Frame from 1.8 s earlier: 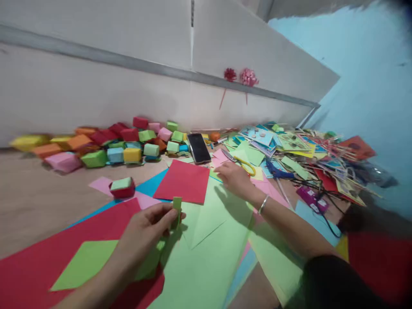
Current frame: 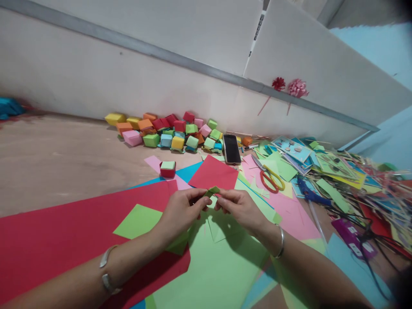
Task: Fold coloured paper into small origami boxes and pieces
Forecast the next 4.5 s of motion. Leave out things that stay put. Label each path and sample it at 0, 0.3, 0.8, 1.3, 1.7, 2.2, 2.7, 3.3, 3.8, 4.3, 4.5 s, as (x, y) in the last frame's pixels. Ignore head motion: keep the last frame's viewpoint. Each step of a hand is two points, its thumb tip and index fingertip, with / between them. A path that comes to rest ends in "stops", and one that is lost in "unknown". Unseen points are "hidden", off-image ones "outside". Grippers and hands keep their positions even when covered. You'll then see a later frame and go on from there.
small folded green paper strip: (212, 191) (211, 192) (212, 191) (210, 196) (209, 194) (216, 204) (215, 200) (211, 191) (214, 193) (211, 200) (211, 197)
left hand: (214, 198)/(215, 199) (218, 199)/(215, 199) (217, 201)/(216, 197) (219, 203)/(216, 200) (218, 196)/(216, 202) (220, 207)/(220, 215) (217, 207)/(219, 202) (211, 198)/(213, 194) (212, 199)/(214, 198) (213, 193)/(215, 202) (220, 201)/(216, 203)
right hand: (214, 198)/(213, 206) (217, 200)/(210, 200) (216, 201)/(208, 197) (220, 199)/(209, 189) (222, 198)/(210, 187) (220, 200)/(219, 207) (222, 193)/(221, 199) (218, 202)/(215, 191) (216, 204)/(212, 195) (222, 199)/(211, 192) (221, 200)/(210, 193)

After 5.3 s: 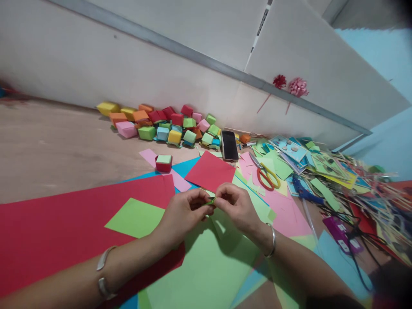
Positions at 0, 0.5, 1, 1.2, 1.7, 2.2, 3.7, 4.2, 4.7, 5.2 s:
small folded green paper strip: (211, 202) (209, 192) (219, 204) (219, 214) (224, 212) (224, 213) (226, 222) (221, 218) stops
left hand: (215, 207)/(211, 205) (212, 196)/(200, 195) (215, 211)/(207, 213) (215, 216)/(210, 219) (222, 221)/(218, 210) (218, 219)/(214, 209) (220, 231)/(222, 236) (220, 225)/(217, 225) (219, 223)/(215, 225) (217, 224)/(214, 225)
right hand: (215, 200)/(217, 204) (215, 199)/(210, 181) (237, 209)/(232, 198) (222, 221)/(214, 209) (226, 216)/(221, 209) (227, 217)/(221, 210) (224, 220)/(219, 213) (225, 216)/(221, 218) (222, 218)/(220, 219) (224, 220)/(223, 222)

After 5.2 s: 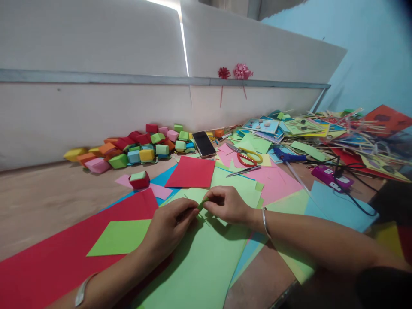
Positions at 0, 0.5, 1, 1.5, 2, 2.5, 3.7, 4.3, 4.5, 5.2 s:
small folded green paper strip: (201, 206) (202, 209) (202, 210) (203, 213) (207, 223) (198, 196) (202, 213) stops
left hand: (197, 210)/(198, 214) (197, 212)/(198, 219) (191, 215)/(199, 220) (194, 214)/(198, 223) (205, 222)/(205, 231) (200, 203)/(198, 211) (198, 216)/(203, 220) stops
right hand: (206, 205)/(205, 207) (208, 205)/(209, 211) (206, 207)/(210, 217) (204, 214)/(209, 221) (207, 223)/(216, 229) (202, 201)/(204, 205) (208, 207)/(211, 215) (203, 213)/(205, 216) (203, 216)/(205, 217) (200, 226)/(211, 224)

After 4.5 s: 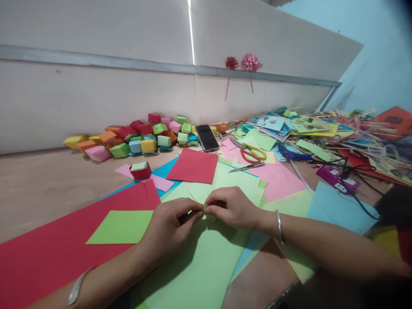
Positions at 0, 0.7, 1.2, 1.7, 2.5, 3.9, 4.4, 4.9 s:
small folded green paper strip: (205, 209) (205, 210) (198, 191) (197, 197) (203, 199) hidden (197, 199) (191, 190)
blue hot glue gun: (292, 154) (292, 154) (292, 154) (292, 154) (292, 154) (292, 154) (292, 151) (242, 142)
right hand: (204, 210)/(206, 212) (201, 220)/(212, 219) (203, 197)/(206, 198) (204, 206)/(202, 205) (211, 191)/(212, 195) (280, 155)/(279, 151) (290, 148)/(293, 142) (236, 156)/(241, 154)

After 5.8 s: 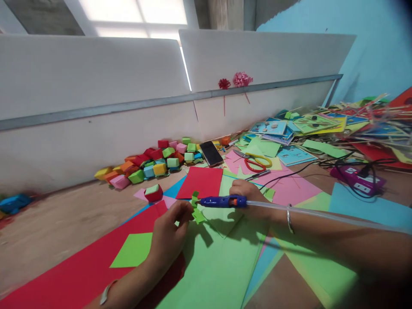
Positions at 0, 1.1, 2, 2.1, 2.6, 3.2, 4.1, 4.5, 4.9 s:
small folded green paper strip: (196, 209) (201, 215) (202, 215) (200, 213) (214, 217) (217, 214) (215, 220) (215, 227) (212, 221)
blue hot glue gun: (225, 202) (237, 198) (239, 195) (241, 180) (227, 195) (229, 193) (230, 197) (229, 202) (229, 193)
left hand: (187, 215)/(191, 216) (193, 213)/(198, 219) (193, 212)/(197, 219) (192, 212)/(194, 216) (201, 227)/(198, 227) (210, 228)/(206, 224) (214, 228)/(214, 220) (214, 223)/(212, 224) (212, 225)/(211, 224)
right hand: (231, 199)/(237, 204) (236, 198)/(243, 199) (236, 196)/(243, 196) (232, 189)/(239, 190) (212, 236)/(213, 214) (213, 223)/(216, 214) (216, 218)/(217, 211) (215, 221)/(215, 216) (214, 217)/(217, 213)

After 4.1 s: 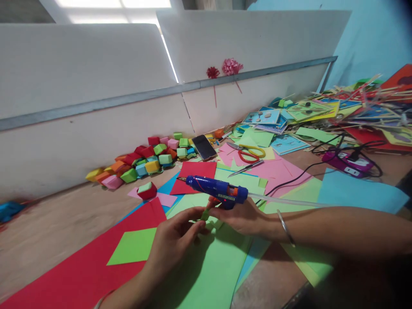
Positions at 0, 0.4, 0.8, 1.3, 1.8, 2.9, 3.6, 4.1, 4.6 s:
small folded green paper strip: (207, 213) (207, 219) (204, 214) (202, 215) (188, 202) (192, 206) (198, 206) (207, 216) (205, 217)
blue hot glue gun: (216, 190) (215, 194) (217, 185) (216, 180) (222, 192) (220, 196) (217, 182) (214, 195) (216, 198)
left hand: (206, 220)/(206, 212) (206, 216)/(205, 217) (204, 217)/(203, 217) (202, 220)/(196, 223) (191, 203)/(184, 206) (191, 210)/(188, 215) (200, 211)/(190, 211) (206, 221)/(201, 220) (204, 217)/(205, 221)
right hand: (207, 210)/(208, 204) (207, 214)/(207, 209) (206, 209)/(209, 206) (210, 203)/(213, 200) (230, 189)/(234, 193) (233, 194)/(233, 198) (209, 219)/(210, 194) (213, 213)/(210, 206) (211, 214)/(209, 207)

